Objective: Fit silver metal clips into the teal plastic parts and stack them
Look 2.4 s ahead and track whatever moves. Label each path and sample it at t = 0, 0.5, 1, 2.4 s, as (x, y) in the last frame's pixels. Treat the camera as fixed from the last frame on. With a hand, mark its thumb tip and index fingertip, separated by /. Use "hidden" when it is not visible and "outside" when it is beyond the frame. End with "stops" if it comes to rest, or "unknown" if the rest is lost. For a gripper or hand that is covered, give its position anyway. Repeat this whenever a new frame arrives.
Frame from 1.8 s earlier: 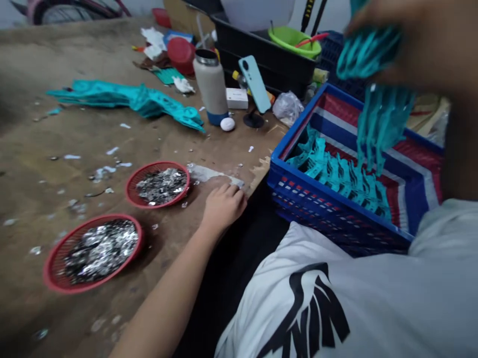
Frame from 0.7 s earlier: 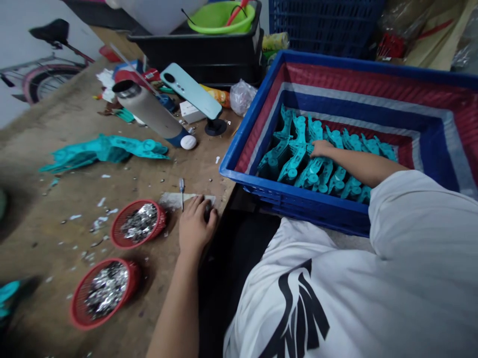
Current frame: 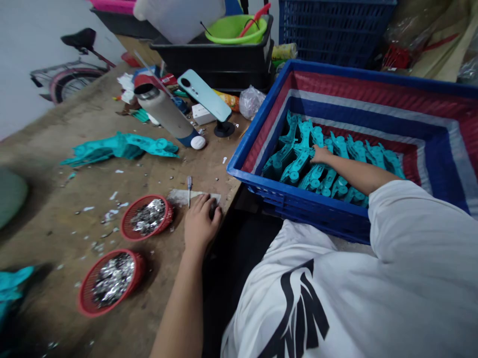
bunch of teal plastic parts: (318, 162) (304, 156) hidden hidden
stack of teal plastic parts: (119, 147) (119, 147) (119, 147) (137, 145)
left hand: (218, 206)/(218, 200) (189, 197)/(194, 194) (152, 225)/(163, 219) outside
right hand: (308, 162)/(313, 151) (293, 148)/(294, 143) (87, 257)/(100, 259) (150, 151)/(133, 150)

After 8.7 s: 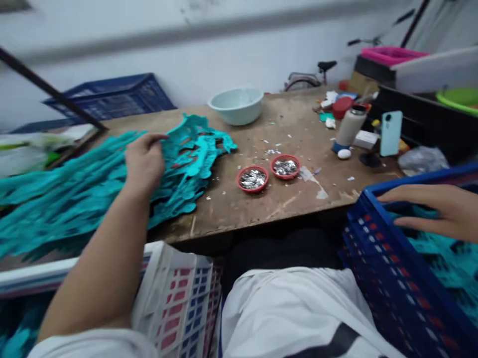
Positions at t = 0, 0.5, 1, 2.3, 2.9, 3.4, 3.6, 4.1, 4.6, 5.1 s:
curved teal plastic part: hidden (249, 154) (274, 217) (264, 200) (264, 200) (263, 200) (261, 203) (259, 207) (258, 203) (263, 201)
right hand: (393, 225)/(375, 205) (285, 154)/(280, 138) (277, 184)/(279, 186) (282, 190)/(279, 193) (281, 190)/(279, 192) (281, 191)/(279, 194) (281, 193)/(279, 193) (276, 201)/(278, 200) (265, 186)/(265, 185) (265, 183)/(264, 181)

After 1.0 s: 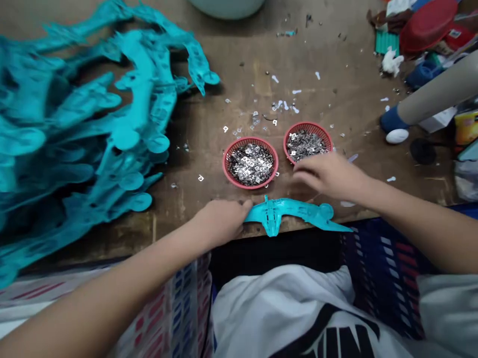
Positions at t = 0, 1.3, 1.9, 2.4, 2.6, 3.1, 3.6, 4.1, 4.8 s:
curved teal plastic part: (275, 212) (266, 192) (266, 192) (265, 195) (261, 196) (259, 203) (260, 206) (266, 201) (265, 204)
left hand: (239, 220)/(246, 211) (251, 205)/(257, 199) (253, 207)/(260, 197) (257, 209)/(260, 206) (253, 186)/(259, 175) (238, 172)/(242, 170) (247, 173)/(260, 160) (266, 211)/(274, 199) (261, 218)/(264, 214)
right hand: (291, 177)/(291, 176) (295, 184)/(288, 186) (292, 182)/(288, 183) (292, 184)/(289, 187) (291, 186)/(290, 187) (284, 199)/(287, 197) (275, 183)/(272, 177) (276, 179)/(272, 172) (282, 194)/(270, 186)

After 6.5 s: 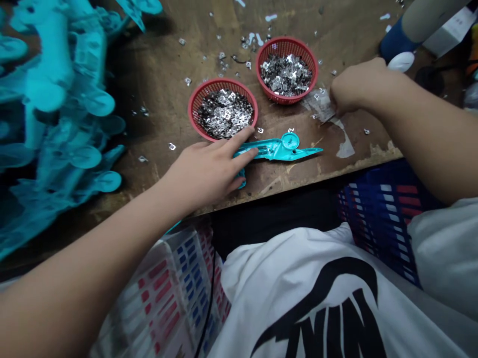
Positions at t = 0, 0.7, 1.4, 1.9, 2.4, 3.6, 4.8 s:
curved teal plastic part: (243, 157) (247, 155) (251, 152) (251, 153) (251, 163) stops
small blue-handled screwdriver: (334, 113) (272, 143) (270, 143) (269, 143) (270, 152) hidden hidden
left hand: (237, 174)/(258, 156) (244, 169)/(250, 171) (248, 172)/(250, 173) (248, 170)/(250, 180) (252, 176)/(256, 169) (252, 174)/(265, 154) (255, 176)/(264, 161)
right hand: (307, 97)/(337, 101) (279, 143)/(280, 147) (273, 142)/(279, 144) (277, 141)/(278, 147) (279, 151)/(277, 156) (291, 127)/(283, 133) (268, 139)/(254, 135)

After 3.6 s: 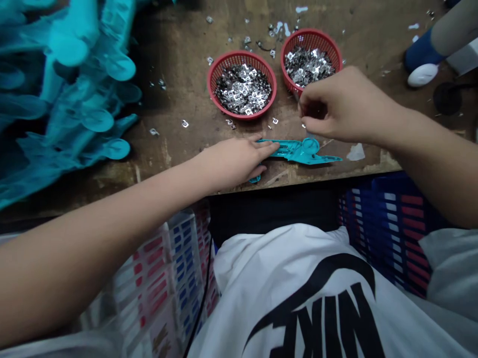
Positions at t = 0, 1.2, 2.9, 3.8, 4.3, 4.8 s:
curved teal plastic part: (261, 152) (262, 152) (265, 152) outside outside (360, 23)
small blue-handled screwdriver: hidden hidden (292, 126) (313, 121) stops
left hand: (260, 165)/(275, 147) (263, 166)/(273, 154) (262, 164)/(271, 149) (277, 182)/(273, 184) (143, 59)/outside outside
right hand: (307, 121)/(297, 127) (283, 130)/(269, 125) (293, 152)/(294, 156) (366, 44)/(373, 19) unknown

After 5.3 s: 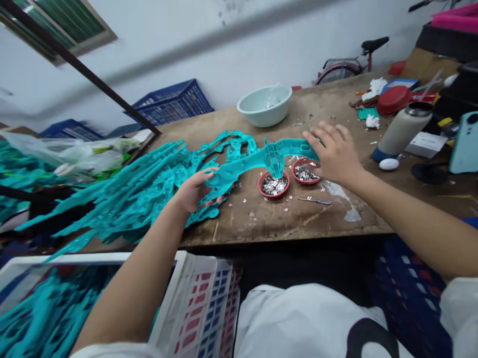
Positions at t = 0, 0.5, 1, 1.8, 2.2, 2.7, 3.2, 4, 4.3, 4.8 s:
curved teal plastic part: (269, 156) (279, 214) (276, 216) stops
left hand: (216, 174)/(222, 173) (273, 231)/(283, 213) (276, 208)/(281, 195) (271, 198)/(279, 198) (275, 202)/(281, 193) (277, 200)/(283, 193) stops
right hand: (307, 164)/(302, 140) (295, 210)/(303, 201) (310, 180)/(311, 183) (315, 170)/(309, 170) (310, 170)/(306, 169) (314, 207)/(309, 211) (310, 208)/(301, 211) (309, 209)/(302, 212) (311, 208)/(302, 211) (307, 210)/(305, 214)

